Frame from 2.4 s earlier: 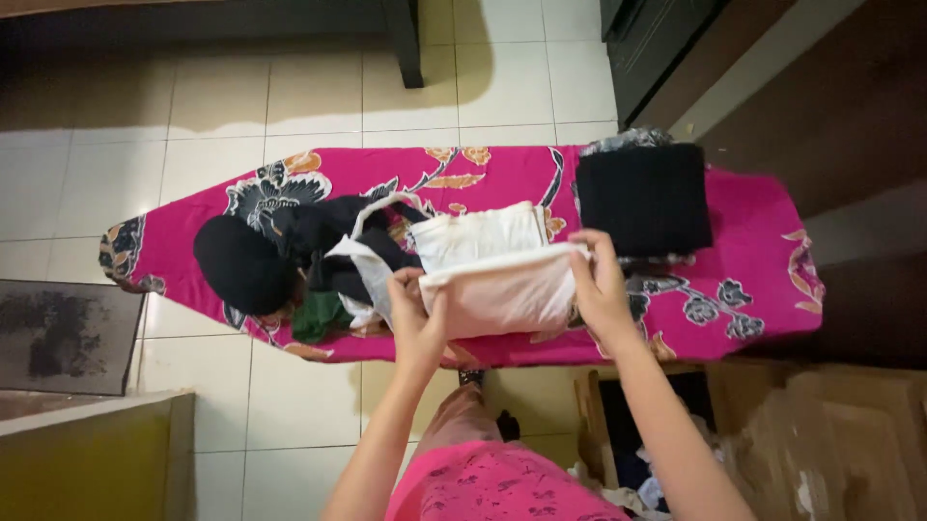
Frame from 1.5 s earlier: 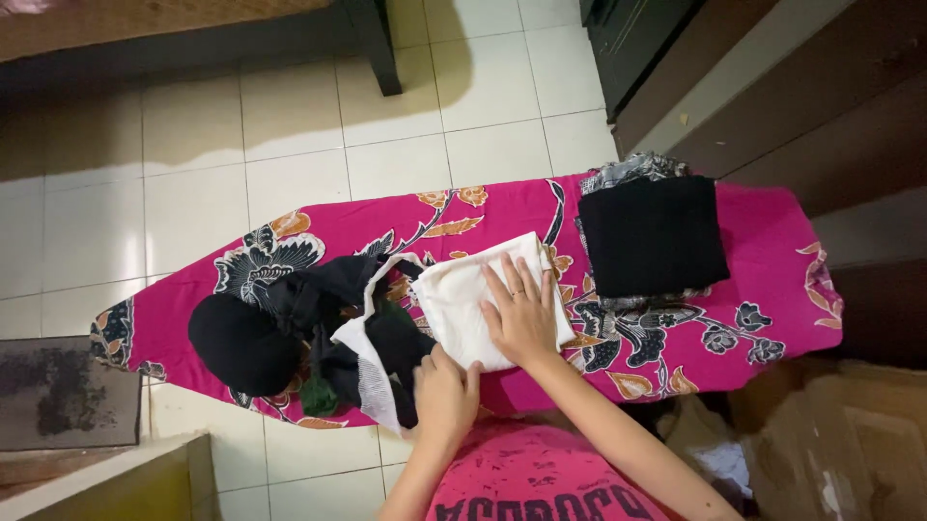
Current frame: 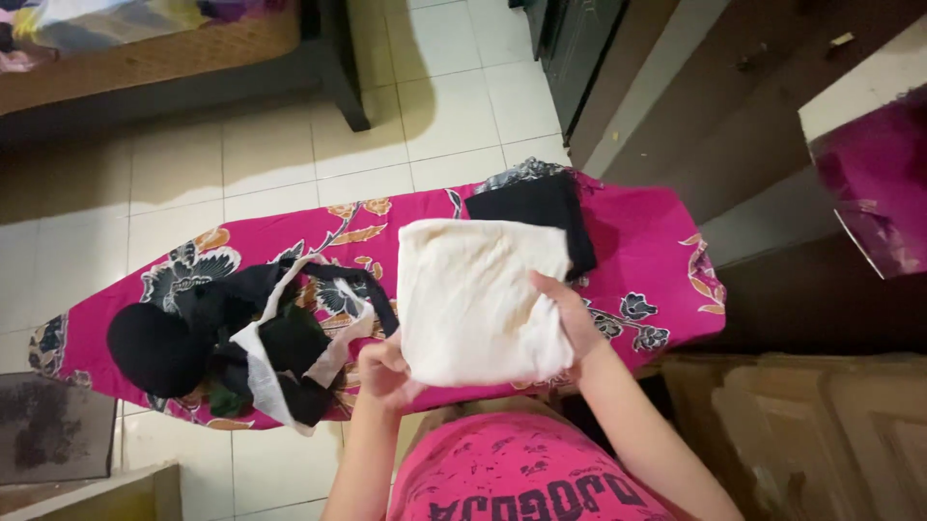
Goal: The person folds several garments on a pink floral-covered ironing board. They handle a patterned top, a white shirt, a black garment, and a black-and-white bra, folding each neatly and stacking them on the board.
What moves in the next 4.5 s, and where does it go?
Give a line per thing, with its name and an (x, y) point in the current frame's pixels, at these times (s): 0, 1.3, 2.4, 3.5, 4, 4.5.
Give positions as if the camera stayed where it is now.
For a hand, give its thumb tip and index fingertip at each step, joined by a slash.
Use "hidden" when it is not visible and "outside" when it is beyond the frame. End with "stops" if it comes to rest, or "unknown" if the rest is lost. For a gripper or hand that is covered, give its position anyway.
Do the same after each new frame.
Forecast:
folded white garment: (481, 301) (521, 223) (452, 258) stops
long black sock: hidden hidden hidden (309, 307) (206, 308) (239, 265)
black and white fabric straps: (293, 330) (293, 330) (293, 330) (302, 331) (182, 309) (174, 332)
left hand: (387, 357)/(438, 303) (468, 215)/(443, 191) (247, 344)/(179, 326) (290, 324)/(264, 280) (151, 277)/(190, 274) (154, 283)/(159, 251)
right hand: (539, 268)/(494, 273) (534, 189)/(562, 142) (261, 337)/(266, 275) (357, 283)/(343, 279) (304, 218)/(304, 222) (280, 285)/(297, 281)

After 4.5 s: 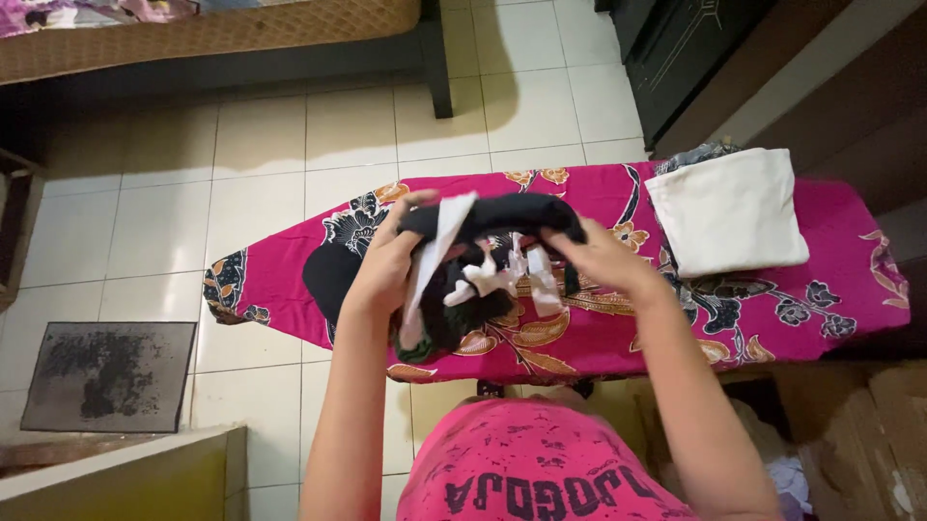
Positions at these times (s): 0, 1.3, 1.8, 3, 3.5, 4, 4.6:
long black sock: (500, 214) (701, 125) (748, 157) (795, 243) (577, 274) (586, 271) (564, 271)
black and white fabric straps: (478, 268) (494, 272) (494, 272) (494, 272) (494, 272) (494, 272) (459, 288)
left hand: (430, 223)/(434, 193) (619, 237)/(595, 146) (584, 251)/(573, 239) (628, 321)/(626, 239) (568, 315)/(560, 297) (569, 350)/(533, 319) (502, 303)/(476, 262)
right hand: (535, 238)/(529, 239) (748, 67)/(701, 58) (854, 40)/(833, 39) (770, 179)/(774, 180) (598, 169)/(626, 130) (539, 256)/(552, 218) (499, 267)/(504, 226)

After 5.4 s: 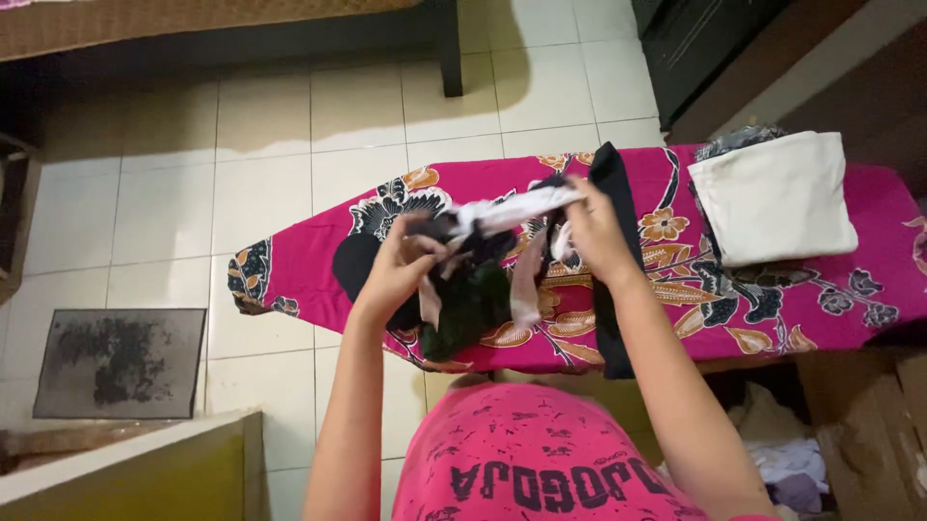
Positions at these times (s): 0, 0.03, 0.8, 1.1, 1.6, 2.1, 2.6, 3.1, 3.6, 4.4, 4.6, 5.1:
black and white fabric straps: (495, 236) (492, 232) (501, 228) (498, 241) (464, 249) (465, 243) (454, 233) (451, 237) (456, 225) (481, 214) (483, 216) (527, 201)
left hand: (431, 262)/(430, 217) (426, 262)/(428, 229) (457, 240)/(449, 230) (422, 244)/(419, 230) (422, 206)/(449, 207) (432, 210)/(444, 227) (470, 240)/(477, 200) (459, 215)/(444, 214) (463, 214)/(447, 216) (434, 196)/(444, 186) (384, 175)/(390, 190) (363, 195)/(371, 196)
right hand: (560, 197)/(543, 187) (566, 188)/(548, 180) (576, 196)/(556, 185) (580, 192)/(570, 188) (500, 262)/(512, 209) (501, 221)/(499, 216) (478, 232)/(473, 210) (470, 237)/(475, 226) (482, 216)/(487, 208) (552, 178)/(539, 193) (588, 188)/(562, 187) (720, 111)/(725, 63)

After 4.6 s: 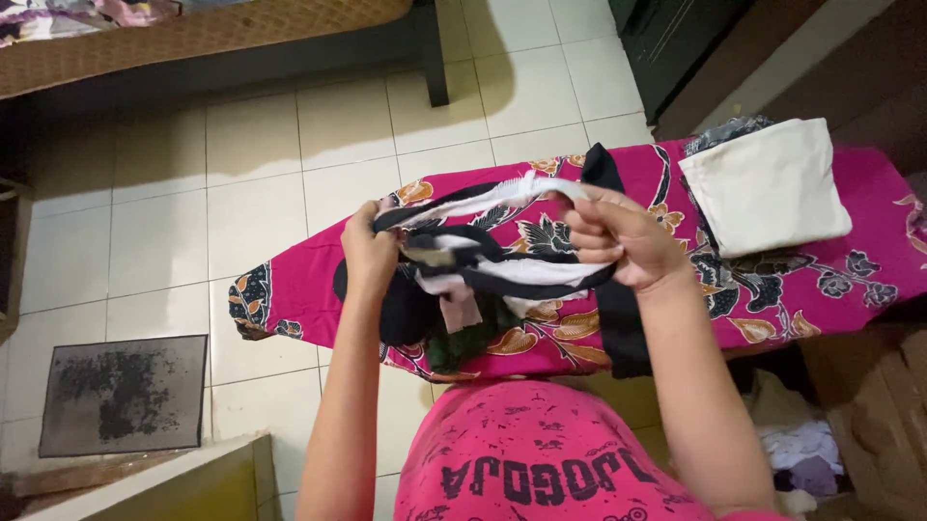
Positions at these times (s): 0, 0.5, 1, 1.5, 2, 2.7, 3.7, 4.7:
black and white fabric straps: (488, 240) (529, 217) (485, 243) (500, 250) (514, 248) (615, 415) outside outside
left hand: (381, 200)/(388, 213) (362, 220)/(370, 221) (501, 255)/(497, 239) (495, 239)/(510, 234) (551, 295)/(558, 293) (539, 245)/(555, 246) outside outside
right hand: (586, 199)/(561, 199) (712, 115)/(712, 68) (513, 226)/(494, 211) (509, 244)/(488, 193) (555, 204)/(541, 175) (775, 452)/(734, 431) outside (613, 472)/(615, 482)

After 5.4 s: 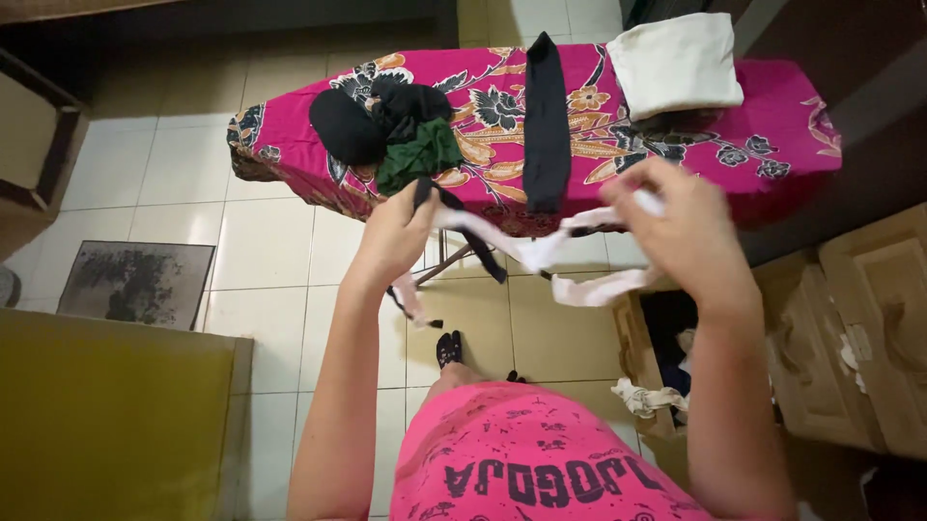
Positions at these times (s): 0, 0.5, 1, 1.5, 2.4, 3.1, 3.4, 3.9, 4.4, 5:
black and white fabric straps: (510, 249) (506, 242) (504, 228) (500, 197) (533, 207) (492, 145) (453, 89) (442, 52) (415, 25) (430, 29)
left hand: (436, 191)/(439, 201) (454, 167)/(509, 189) (437, 175)/(448, 187) (345, 145)/(360, 158) (483, 184)/(494, 187) (478, 101)/(482, 130) (415, 54)/(417, 83) (402, 38)/(419, 56) outside outside
right hand: (602, 196)/(615, 186) (577, 192)/(590, 138) (578, 220)/(574, 229) (638, 183)/(629, 190) (544, 174)/(549, 181) (501, 89)/(493, 70) (515, 70)/(509, 75) (526, 20)/outside (431, 2)/outside (431, 31)/(428, 9)

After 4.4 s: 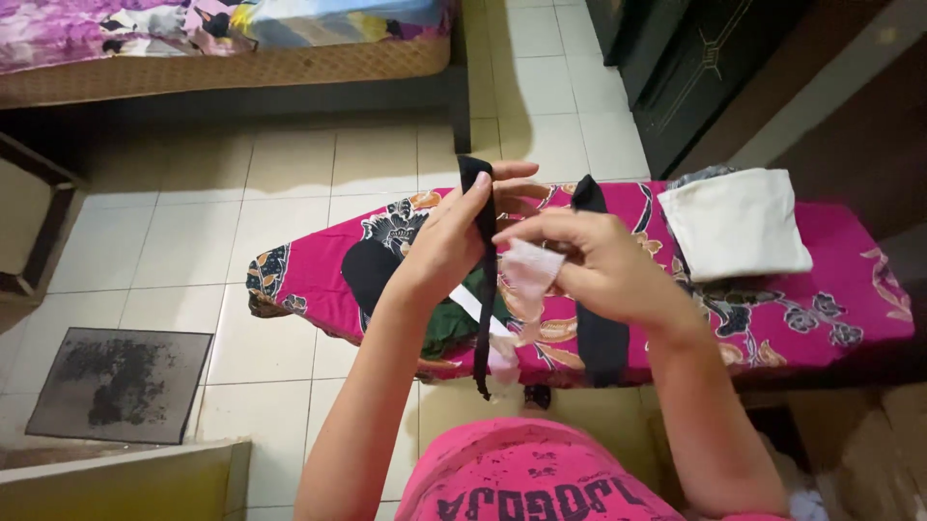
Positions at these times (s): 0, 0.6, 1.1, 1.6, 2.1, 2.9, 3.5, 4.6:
black and white fabric straps: (504, 272) (512, 256) (523, 310) (610, 348) (689, 394) (665, 353) (689, 395) (729, 397)
left hand: (483, 172)/(530, 169) (527, 248)/(541, 188) (502, 230)/(546, 216) (588, 272)/(632, 257) (698, 345)/(718, 293) (578, 413)/(570, 392) (660, 384)/(648, 379) (778, 375)/(723, 379)
right hand: (529, 259)/(509, 243) (507, 247)/(502, 220) (523, 286)/(535, 268) (632, 370)/(617, 370) (689, 363)/(686, 348) outside/(891, 277) (804, 370)/(811, 297) (742, 400)/(716, 377)

